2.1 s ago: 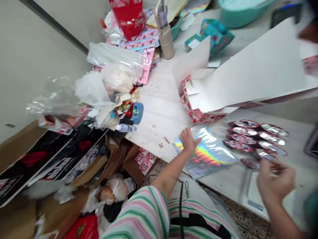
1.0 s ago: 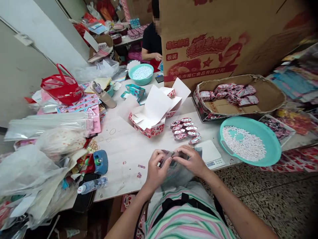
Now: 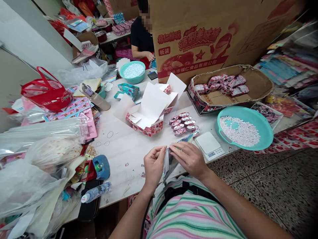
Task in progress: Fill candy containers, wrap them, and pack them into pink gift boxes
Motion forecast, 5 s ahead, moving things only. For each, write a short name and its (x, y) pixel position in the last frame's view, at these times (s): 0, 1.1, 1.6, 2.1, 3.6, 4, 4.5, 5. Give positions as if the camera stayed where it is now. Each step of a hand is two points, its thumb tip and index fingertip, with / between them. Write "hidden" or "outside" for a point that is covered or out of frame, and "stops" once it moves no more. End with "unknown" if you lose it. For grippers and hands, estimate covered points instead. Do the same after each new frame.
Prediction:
holographic sticker sheet: (175, 163) (171, 159) (172, 152) (172, 152) (172, 152) (172, 153) (173, 156) (180, 165)
small holographic sticker strip: hidden (180, 141) (181, 131) (182, 128) (181, 129) hidden hidden hidden
left hand: (166, 149)/(167, 149) (154, 142)/(155, 141) (177, 132)/(177, 133) (179, 128)/(178, 130) (177, 130)/(173, 130) (159, 143)/(156, 139) (163, 143)/(160, 142) (175, 146)/(174, 154)
right hand: (174, 155)/(168, 147) (187, 139)/(187, 140) (187, 127)/(187, 130) (186, 126)/(186, 128) (185, 127)/(189, 124) (187, 130)/(189, 129) (185, 145)/(183, 141) (183, 152)/(178, 143)

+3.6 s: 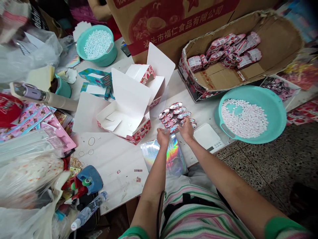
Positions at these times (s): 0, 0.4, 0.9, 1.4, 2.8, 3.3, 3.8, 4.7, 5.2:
holographic sticker sheet: (166, 156) (165, 158) (165, 168) (174, 196) (168, 160) (168, 157) stops
small holographic sticker strip: hidden hidden hidden hidden (173, 159) (173, 135) (171, 124) stops
left hand: (169, 130)/(164, 131) (149, 149)/(144, 143) (150, 159)/(148, 156) (160, 198)/(162, 198) (150, 145)/(148, 141) (169, 138)/(167, 136) (167, 124)/(164, 125) (165, 125)/(164, 122) (162, 131)/(161, 132)
right hand: (178, 125)/(182, 121) (181, 133)/(183, 129) (178, 163)/(176, 157) (175, 196)/(166, 190) (181, 157)/(180, 156) (178, 134)/(177, 134) (176, 120)/(176, 119) (175, 120)/(174, 115) (176, 119)/(177, 117)

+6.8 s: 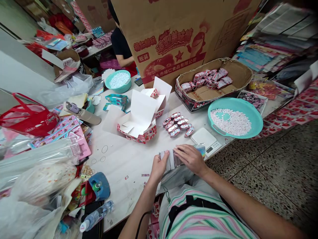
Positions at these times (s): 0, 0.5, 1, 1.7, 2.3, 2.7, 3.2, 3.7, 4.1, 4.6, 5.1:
holographic sticker sheet: (176, 170) (181, 168) (171, 163) (172, 160) (172, 160) (172, 160) (172, 160) (172, 160) (172, 165) (156, 170) (130, 165)
small holographic sticker strip: hidden hidden (178, 139) (170, 122) (169, 123) (169, 122) (169, 122) hidden hidden hidden hidden
left hand: (170, 151)/(171, 159) (169, 147)/(168, 156) (158, 147)/(153, 143) (168, 123)/(168, 126) (167, 124)/(166, 125) (167, 124)/(164, 124) (167, 124)/(163, 123) (165, 127)/(163, 127) (172, 160)/(164, 146) (140, 164)/(138, 156) (120, 124)/(115, 119)
right hand: (178, 156)/(173, 149) (179, 151)/(177, 152) (184, 135)/(184, 136) (173, 119)/(173, 121) (172, 119)/(172, 121) (173, 119)/(172, 121) (172, 120)/(172, 121) (175, 118)/(173, 117) (187, 128)/(185, 127) unknown

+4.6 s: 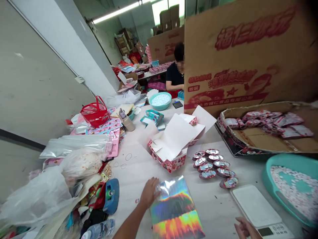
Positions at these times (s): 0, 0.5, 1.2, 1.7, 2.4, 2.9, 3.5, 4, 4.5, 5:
holographic sticker sheet: (174, 209) (148, 185) stops
pink strawberry gift box: (167, 153) (167, 153) (153, 148) (165, 169) (187, 207) (184, 200) stops
left hand: (160, 191)/(160, 180) (155, 140)/(152, 134) (134, 143)/(130, 141) unknown

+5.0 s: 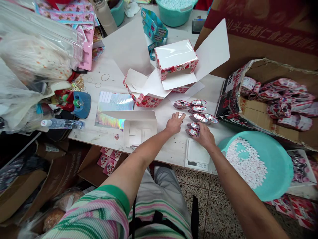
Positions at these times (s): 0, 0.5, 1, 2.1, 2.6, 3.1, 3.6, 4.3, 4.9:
pair of oval candy containers: (178, 118) (180, 124) (137, 133) (129, 123) (133, 124) stops
pair of oval candy containers: (194, 130) (194, 131) (172, 133) (144, 125) (148, 125) stops
pair of oval candy containers: (198, 106) (198, 106) (198, 106) (198, 106) (198, 106) (200, 104) (202, 117) (132, 140) (134, 139)
pair of oval candy containers: (205, 118) (205, 118) (205, 118) (205, 118) (202, 117) (195, 122) (200, 128) (185, 126) (151, 139)
left hand: (178, 125)/(185, 115) (182, 130)/(185, 119) (141, 140)/(138, 124) (134, 129)/(134, 119) (187, 119)/(193, 111) (196, 112)/(205, 98) (201, 124)/(203, 106) (130, 145)/(132, 131) (129, 145)/(134, 134)
right hand: (192, 134)/(196, 123) (192, 135)/(198, 125) (171, 140)/(174, 125) (142, 132)/(144, 118) (199, 119)/(214, 112) (197, 125)/(203, 117) (197, 131)/(203, 122) (180, 133)/(188, 122) (150, 146)/(145, 132)

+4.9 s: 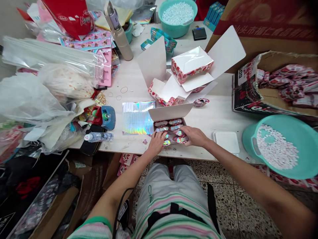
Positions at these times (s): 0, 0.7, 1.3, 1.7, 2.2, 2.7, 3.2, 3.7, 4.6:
pink strawberry gift box: (170, 131) (170, 131) (170, 131) (170, 131) (170, 131) (170, 131) (170, 130) (171, 133) (178, 139)
left hand: (164, 145)/(167, 133) (165, 144)/(167, 133) (164, 142)/(168, 133) (171, 145)/(166, 130) (156, 134)/(152, 125) (156, 131)/(154, 126) (157, 128)/(152, 121) (157, 129)/(156, 122) unknown
right hand: (185, 142)/(179, 130) (185, 147)/(176, 135) (180, 143)/(174, 130) (176, 143)/(174, 131) (193, 129)/(190, 127) (183, 128)/(183, 123) (180, 124)/(182, 116) (182, 123)/(181, 118) (189, 133)/(186, 130)

